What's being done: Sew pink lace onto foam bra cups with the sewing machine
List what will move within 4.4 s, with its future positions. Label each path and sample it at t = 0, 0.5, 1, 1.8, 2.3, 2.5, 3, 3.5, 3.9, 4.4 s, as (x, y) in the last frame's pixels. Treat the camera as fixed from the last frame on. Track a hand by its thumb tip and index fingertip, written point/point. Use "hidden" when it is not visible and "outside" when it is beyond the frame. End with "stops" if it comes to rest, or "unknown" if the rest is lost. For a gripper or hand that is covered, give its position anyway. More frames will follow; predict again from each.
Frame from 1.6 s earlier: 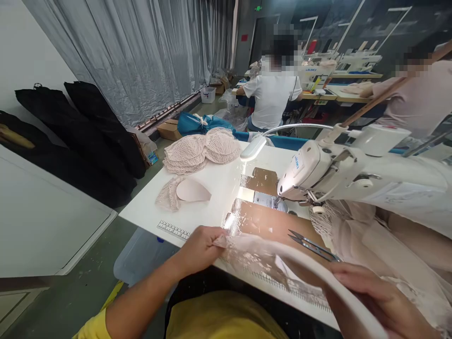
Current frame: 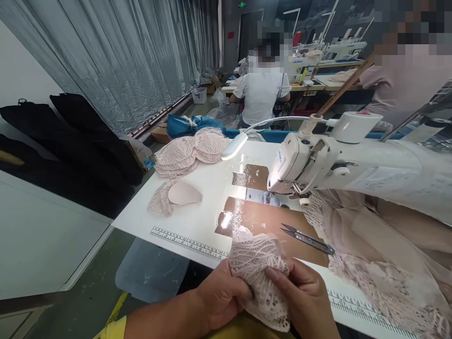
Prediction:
pink lace-covered foam bra cup: (260, 276) (246, 284) (246, 271) (256, 263) (228, 209) (237, 204) (252, 194) (250, 208) (251, 195) (251, 193)
left hand: (266, 303)/(271, 264) (241, 288)/(245, 245) (247, 278)/(247, 262) (259, 255)/(254, 253) (222, 192)/(216, 200) (234, 184)/(231, 194) (266, 213)/(259, 220) (268, 210)/(270, 211) (267, 203)/(269, 203) (265, 201)/(269, 197)
right hand: (267, 265)/(270, 273) (256, 277)/(252, 277) (254, 258)/(256, 273) (261, 247)/(265, 261) (284, 229)/(280, 230) (291, 224)/(287, 225) (279, 221)/(266, 217) (284, 219)/(268, 209) (283, 217)/(268, 205) (284, 216)/(268, 206)

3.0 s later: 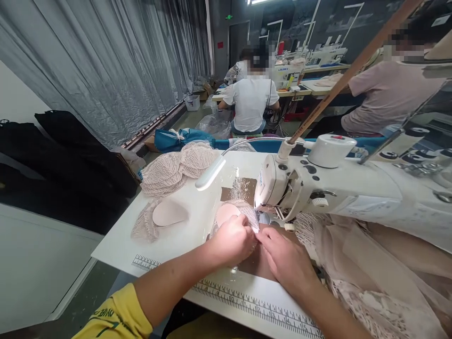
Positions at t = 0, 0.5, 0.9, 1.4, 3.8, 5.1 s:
pink lace-covered foam bra cup: (237, 217) (235, 233) (236, 220) (235, 218) (180, 219) (180, 219)
pink lace-covered foam bra cup: (161, 217) (161, 217) (161, 217) (161, 217) (251, 288) (243, 296)
left hand: (253, 236)/(247, 243) (255, 232)/(258, 231) (254, 224)/(257, 222) (252, 221)/(257, 215) (205, 262)/(209, 265) (204, 267)/(221, 262)
right hand: (267, 243)/(255, 238) (273, 240)/(256, 228) (272, 237)/(257, 224) (272, 236)/(257, 225) (287, 302)/(292, 296) (260, 290)/(251, 273)

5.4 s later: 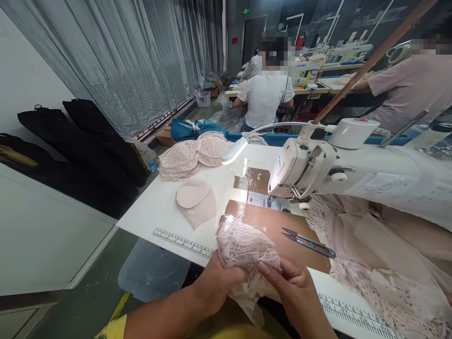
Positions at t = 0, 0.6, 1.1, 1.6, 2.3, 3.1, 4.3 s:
pink lace-covered foam bra cup: (247, 259) (245, 285) (252, 278) (257, 271) (250, 234) (246, 212) (247, 198)
left hand: (258, 278)/(264, 251) (245, 295)/(249, 254) (256, 274)/(252, 265) (261, 253)/(257, 259) (245, 195)/(244, 201) (268, 214)/(267, 214) (252, 205)/(261, 198)
right hand: (258, 264)/(255, 270) (253, 284)/(253, 291) (259, 257)/(263, 272) (266, 250)/(271, 263) (293, 222)/(290, 225) (284, 223)/(267, 213) (286, 217)/(273, 211)

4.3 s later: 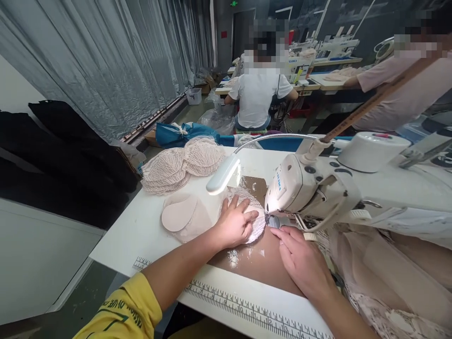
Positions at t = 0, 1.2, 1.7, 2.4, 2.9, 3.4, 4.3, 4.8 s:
pink lace-covered foam bra cup: (242, 216) (250, 260) (246, 247) (242, 244) (244, 241) (242, 241) (242, 241) (240, 228)
left hand: (248, 223)/(257, 214) (261, 245)/(267, 226) (250, 238)/(263, 229) (253, 243)/(249, 247) (255, 259)/(267, 256) (258, 260)/(268, 256) (254, 254)/(264, 243) (251, 240)/(266, 227)
right hand: (286, 239)/(271, 229) (284, 239)/(268, 228) (287, 241)/(270, 233) (283, 270)/(266, 259) (286, 278)/(266, 262) (290, 272)/(271, 256) (291, 270)/(270, 257) (287, 256)/(271, 256)

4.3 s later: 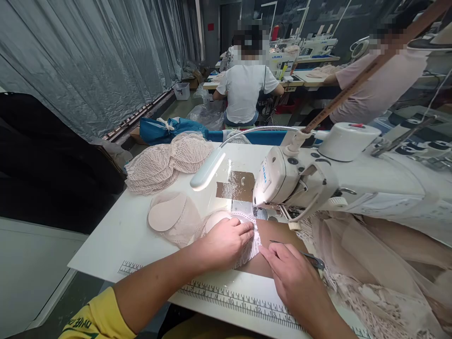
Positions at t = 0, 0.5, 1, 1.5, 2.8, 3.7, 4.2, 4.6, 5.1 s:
pink lace-covered foam bra cup: (232, 235) (230, 223) (227, 208) (227, 202) (232, 238) (233, 220) (233, 213) stops
left hand: (243, 247)/(253, 236) (240, 234)/(254, 220) (241, 227)/(255, 222) (241, 218)/(254, 213) (247, 233)/(254, 223) (247, 228)/(256, 221) (246, 227)/(256, 219) (246, 224)/(255, 215) (247, 230)/(253, 226)
right hand: (278, 259)/(259, 249) (274, 247)/(260, 248) (270, 237)/(253, 226) (271, 229)/(253, 219) (270, 232)/(255, 221) (268, 229)/(254, 220) (268, 231)/(255, 223) (267, 229)/(254, 219) (270, 233)/(255, 223)

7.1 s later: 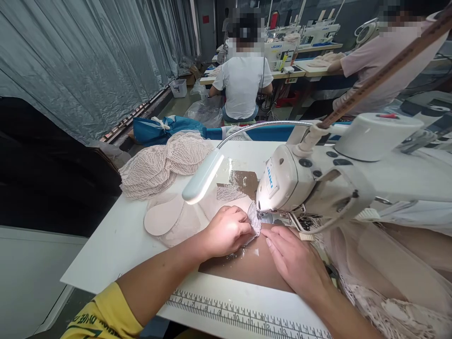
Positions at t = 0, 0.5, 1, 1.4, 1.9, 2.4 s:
pink lace-covered foam bra cup: (237, 216) (236, 216) (235, 218) (233, 214) (234, 210) (233, 202)
left hand: (254, 235)/(253, 235) (255, 238)/(253, 237) (254, 238)/(255, 233) (256, 236)/(258, 225) (254, 230)/(258, 219) (248, 215)/(249, 203)

